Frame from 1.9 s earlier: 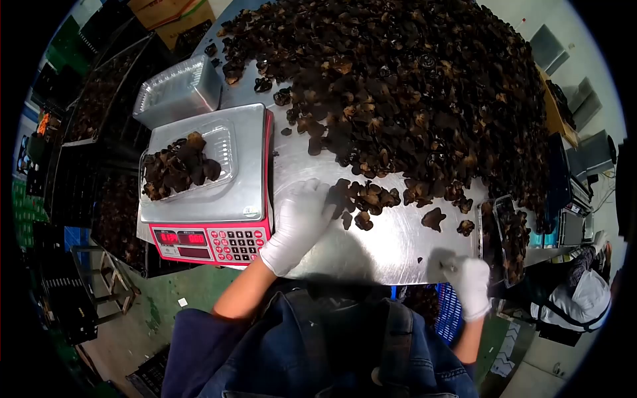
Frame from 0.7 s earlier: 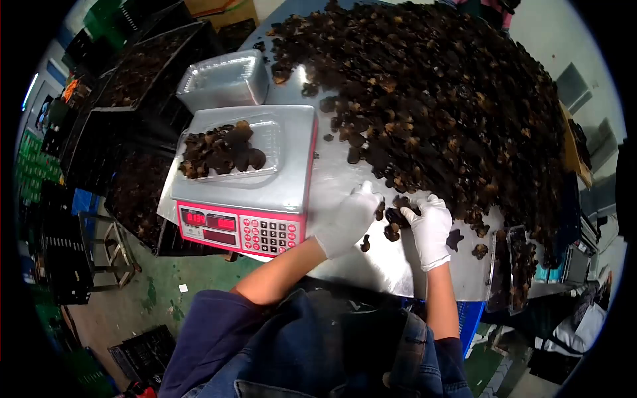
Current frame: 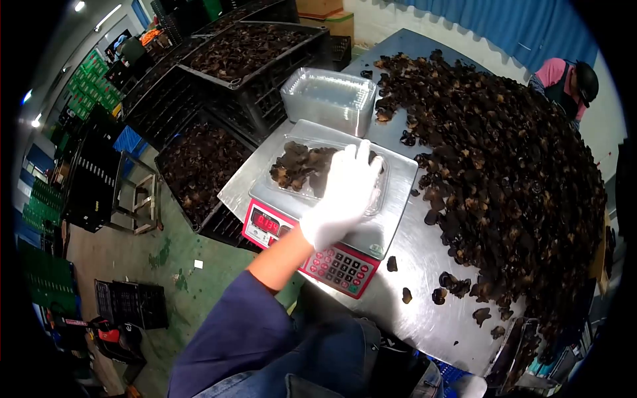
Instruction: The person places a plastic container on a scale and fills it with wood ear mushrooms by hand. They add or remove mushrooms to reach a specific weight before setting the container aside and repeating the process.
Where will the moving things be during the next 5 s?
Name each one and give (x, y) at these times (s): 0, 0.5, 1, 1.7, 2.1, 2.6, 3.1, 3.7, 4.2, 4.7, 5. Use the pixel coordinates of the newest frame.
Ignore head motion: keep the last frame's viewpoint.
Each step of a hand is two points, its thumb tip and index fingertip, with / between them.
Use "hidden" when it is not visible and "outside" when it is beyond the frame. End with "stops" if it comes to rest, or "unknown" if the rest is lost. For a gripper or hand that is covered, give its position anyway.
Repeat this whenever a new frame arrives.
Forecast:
clear plastic tray of mushrooms: (323, 174) (323, 174) (323, 174) (323, 174) (323, 174) (323, 174) (323, 174) (323, 174) (323, 174) (353, 186) (429, 244)
small handful of wood ear mushrooms: (366, 164) (353, 176) (353, 176) (353, 176) (353, 176) (353, 176) hidden hidden hidden hidden hidden
few wood ear mushroom pieces: (450, 286) (450, 286) (450, 286) (459, 291) (444, 296) (428, 211) (318, 149) (296, 156) hidden hidden hidden
left hand: (374, 185)/(379, 159) (410, 311)/(423, 275) (408, 297)/(419, 268) (446, 301)/(464, 279) (441, 310)/(451, 299) (419, 229)/(432, 218) (324, 161)/(333, 136) (304, 125)/(314, 113) (309, 143)/(310, 124) (306, 162)/(300, 147) (387, 212)/(384, 186)
right hand: (458, 379)/(466, 379) (458, 314)/(474, 299) (460, 310)/(473, 300) (457, 305)/(467, 296) (460, 308)/(471, 299) (460, 366)/(471, 359) (465, 346)/(471, 339) (449, 292)/(453, 282) (393, 191)/(414, 170) (399, 210)/(408, 192) (471, 274)/(475, 256)

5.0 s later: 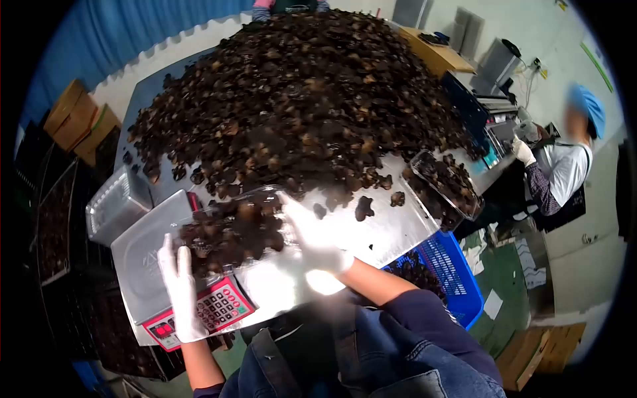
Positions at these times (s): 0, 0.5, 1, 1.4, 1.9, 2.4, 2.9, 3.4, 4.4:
clear plastic tray of mushrooms: (234, 231) (423, 246) (419, 247) (413, 225) (436, 200) stops
clear plastic tray: hidden hidden hidden hidden hidden hidden (114, 196) (113, 194) (123, 211)
left hand: (183, 248)/(170, 233) (389, 225)/(386, 202) (374, 199)/(375, 196) (402, 234)/(389, 223) (427, 211)/(415, 195) (157, 153)/(149, 138) (101, 221)/(101, 218) (106, 221)/(105, 218) (123, 248)/(122, 241)
right hand: (284, 211)/(281, 194) (461, 258)/(456, 244) (455, 266)/(449, 256) (443, 251)/(442, 239) (463, 228)/(458, 220) (405, 240)/(418, 222) (432, 272)/(433, 270) (283, 213)/(280, 184) (283, 251)/(273, 236)

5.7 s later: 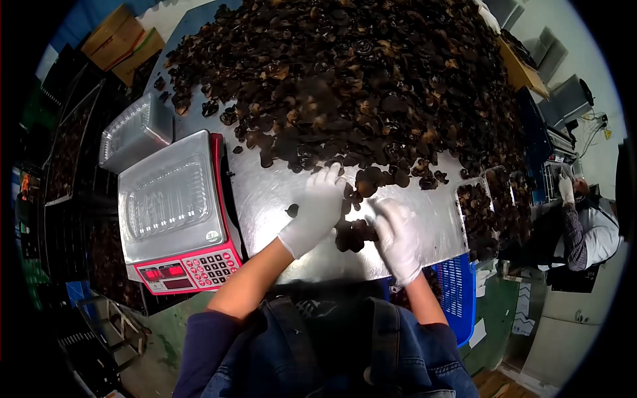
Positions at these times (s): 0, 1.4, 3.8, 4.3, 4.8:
large handful of wood ear mushrooms: (355, 224) (346, 215) stops
left hand: (339, 196)/(341, 176) outside unknown
right hand: (372, 222)/(378, 202) (450, 269)/(450, 264) unknown

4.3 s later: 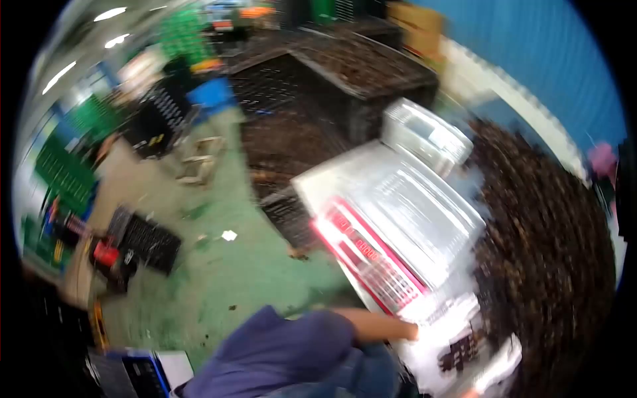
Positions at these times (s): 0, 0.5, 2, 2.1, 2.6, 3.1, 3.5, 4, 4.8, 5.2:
large handful of wood ear mushrooms: (459, 353) (459, 353) (481, 331) (484, 303) (427, 209) stops
left hand: (466, 328)/(475, 303) (438, 342)/(467, 310) (466, 328)/(485, 317) (469, 296)/(488, 286) (406, 219)/(425, 187) (419, 226)/(438, 187) (431, 350)/(454, 332) (480, 328)/(489, 322) (471, 326)/(485, 300) (456, 332)/(469, 303)
right hand: (508, 342)/(517, 337) (474, 366)/(485, 358) (469, 339)/(493, 320) (472, 312)/(497, 286) (426, 235)/(447, 196) (497, 284)/(518, 268) (476, 356)/(486, 347) (497, 344)/(505, 338) (476, 383)/(494, 374) (508, 333)/(515, 327)

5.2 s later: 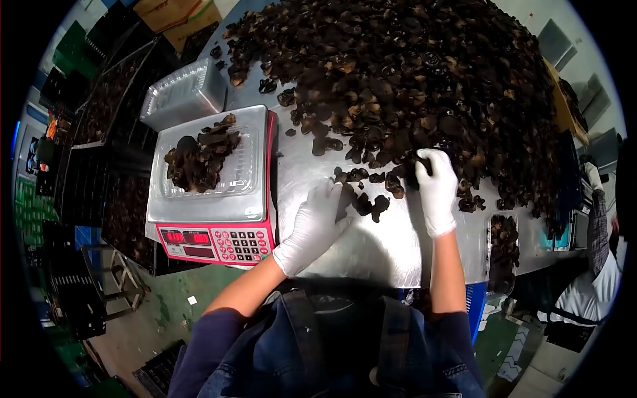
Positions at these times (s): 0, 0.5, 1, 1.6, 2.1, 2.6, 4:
small bunch of wood ear mushrooms: (356, 194) (360, 204) (350, 206) (364, 195) (262, 146) (178, 163) (172, 181)
dark wood ear mushroom clump: hidden hidden (386, 228) (390, 228) (400, 228) (240, 162) (238, 158)
left hand: (352, 218)/(337, 182) (355, 221)/(357, 187) (349, 225)/(345, 193) (367, 214)/(366, 193) (270, 165)/(266, 147) (181, 167)/(170, 150) (286, 262)/(287, 249)
right hand: (419, 165)/(421, 154) (372, 233)/(383, 196) (361, 182)/(362, 170) (383, 240)/(406, 205) (393, 234)/(405, 228) (243, 187)/(245, 174) (298, 157)/(289, 142)

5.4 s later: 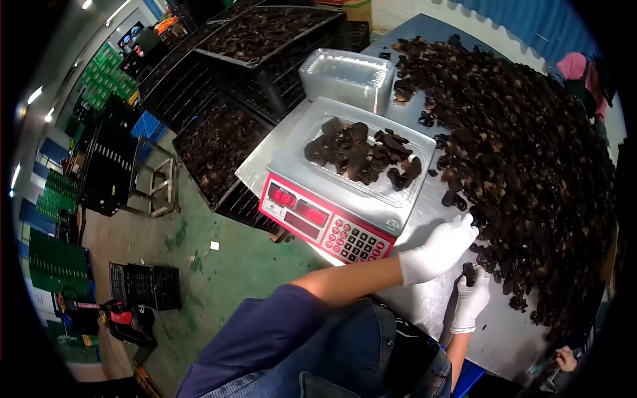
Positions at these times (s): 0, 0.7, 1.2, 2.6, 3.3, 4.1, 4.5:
clear plastic tray: (363, 157) (363, 157) (374, 156) (384, 154) (500, 273) (523, 367) (538, 363)
large handful of wood ear mushrooms: (358, 152) (358, 152) (374, 154) (390, 156) (501, 273) (523, 367) (538, 363)
left hand: (459, 238)/(465, 232) (350, 159)/(352, 136) (332, 133)/(318, 118) (375, 125)/(360, 111) (473, 237)/(478, 209) (340, 73)/(344, 71) (345, 76)/(348, 74)
right hand: (464, 278)/(475, 267) (398, 183)/(407, 157) (430, 162)/(442, 156) (444, 161)/(428, 160) (528, 308)/(527, 291) (518, 392)/(523, 381) (506, 367)/(520, 365)

